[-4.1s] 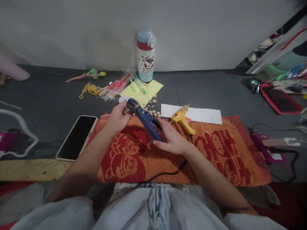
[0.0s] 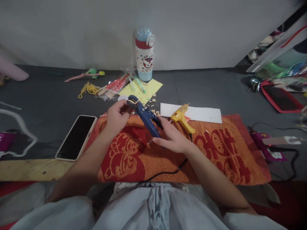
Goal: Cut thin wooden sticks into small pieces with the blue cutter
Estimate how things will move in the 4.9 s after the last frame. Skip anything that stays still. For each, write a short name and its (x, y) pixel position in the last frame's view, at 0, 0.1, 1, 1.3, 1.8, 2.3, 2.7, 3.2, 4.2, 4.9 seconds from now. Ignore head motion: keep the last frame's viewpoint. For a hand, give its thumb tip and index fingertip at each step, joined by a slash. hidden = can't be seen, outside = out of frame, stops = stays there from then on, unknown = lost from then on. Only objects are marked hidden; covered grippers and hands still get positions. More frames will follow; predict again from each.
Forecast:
thin wooden stick: hidden hidden (129, 107) (127, 107) (126, 109) (125, 109) (124, 109) (123, 110) (125, 105) (125, 105)
left hand: (134, 108)/(133, 108) (134, 108)/(133, 108) (134, 107)/(133, 110) (135, 108)/(132, 110) (134, 108)/(131, 113) (134, 108)/(131, 113) (133, 109)/(130, 114) (132, 110)/(129, 116) (157, 127)/(153, 117) (156, 125)/(153, 118)
right hand: (152, 139)/(153, 116) (153, 139)/(153, 117) (155, 134)/(152, 118) (155, 135)/(152, 119) (154, 136)/(151, 118) (154, 135)/(151, 119) (153, 137)/(149, 120) (154, 137)/(149, 120) (152, 134)/(148, 116) (151, 133)/(147, 117)

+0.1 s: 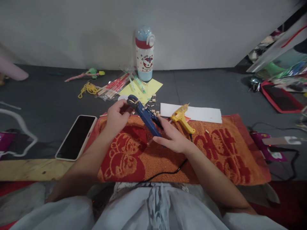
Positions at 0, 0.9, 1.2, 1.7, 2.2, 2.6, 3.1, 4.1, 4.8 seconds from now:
thin wooden stick: hidden (129, 107) (127, 107) (126, 109) (125, 109) (124, 109) (123, 110) (125, 104) (125, 105)
left hand: (134, 108)/(133, 108) (134, 106)/(133, 110) (135, 108)/(132, 110) (134, 108)/(131, 113) (134, 108)/(131, 113) (133, 109)/(130, 114) (132, 110)/(129, 116) (158, 127)/(153, 117) (156, 125)/(153, 118)

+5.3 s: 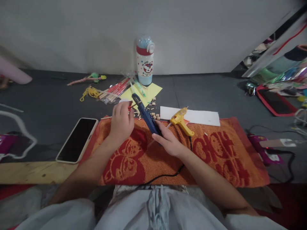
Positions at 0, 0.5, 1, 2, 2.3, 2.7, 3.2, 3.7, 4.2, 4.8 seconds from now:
thin wooden stick: (130, 107) (131, 108) (132, 108) hidden hidden hidden (131, 110) (128, 113) (128, 111) hidden
left hand: (131, 111)/(133, 107) (130, 115)/(134, 115) (130, 114)/(135, 115) (129, 114)/(134, 116) (129, 115)/(134, 116) (129, 114)/(134, 117) (130, 112)/(133, 118) (134, 112)/(137, 118) (131, 112)/(134, 117) (129, 115)/(132, 119)

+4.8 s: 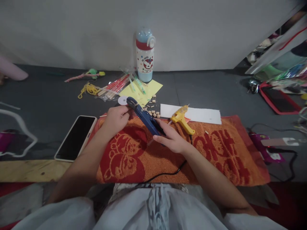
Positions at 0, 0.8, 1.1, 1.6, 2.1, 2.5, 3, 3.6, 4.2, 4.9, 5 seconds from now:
right hand: (153, 137)/(150, 118) (153, 136)/(150, 120) (152, 135)/(149, 120) (153, 137)/(151, 119) (154, 137)/(152, 118) (153, 135)/(150, 120) (153, 135)/(147, 122) (151, 138)/(149, 119) (152, 134)/(149, 119) (155, 132)/(152, 119) (156, 130)/(154, 117)

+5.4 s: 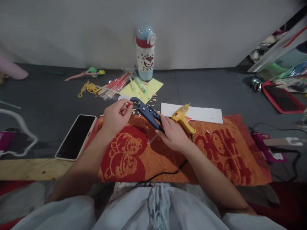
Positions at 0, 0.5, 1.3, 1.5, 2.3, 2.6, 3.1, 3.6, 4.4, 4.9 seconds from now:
thin wooden stick: (129, 104) (131, 109) (117, 103) (113, 101) (129, 122) (130, 122) (130, 122) (130, 120) (125, 113) (126, 112)
right hand: (157, 130)/(157, 114) (155, 132)/(155, 117) (152, 134)/(158, 115) (154, 132)/(157, 116) (149, 140)/(153, 115) (151, 137)/(153, 115) (151, 136)/(153, 116) (154, 134)/(153, 116) (155, 131)/(151, 118) (152, 137)/(152, 118)

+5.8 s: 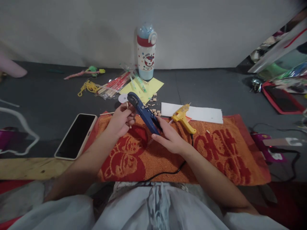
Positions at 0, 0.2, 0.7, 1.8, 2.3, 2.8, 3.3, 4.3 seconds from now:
blue cutter: (144, 113) (144, 113) (143, 114) (143, 112) (144, 113) (148, 111) (144, 113) (163, 106)
left hand: (138, 109)/(129, 109) (139, 109)/(130, 108) (135, 108)/(130, 108) (136, 105)/(129, 109) (135, 104)/(129, 108) (135, 102)/(129, 108) (136, 103)/(129, 108) (133, 103)/(132, 109)
right hand: (152, 135)/(152, 117) (153, 134)/(152, 117) (151, 138)/(152, 116) (152, 134)/(153, 113) (155, 132)/(153, 116) (155, 132)/(155, 114) (153, 135)/(152, 116) (164, 119)/(161, 110)

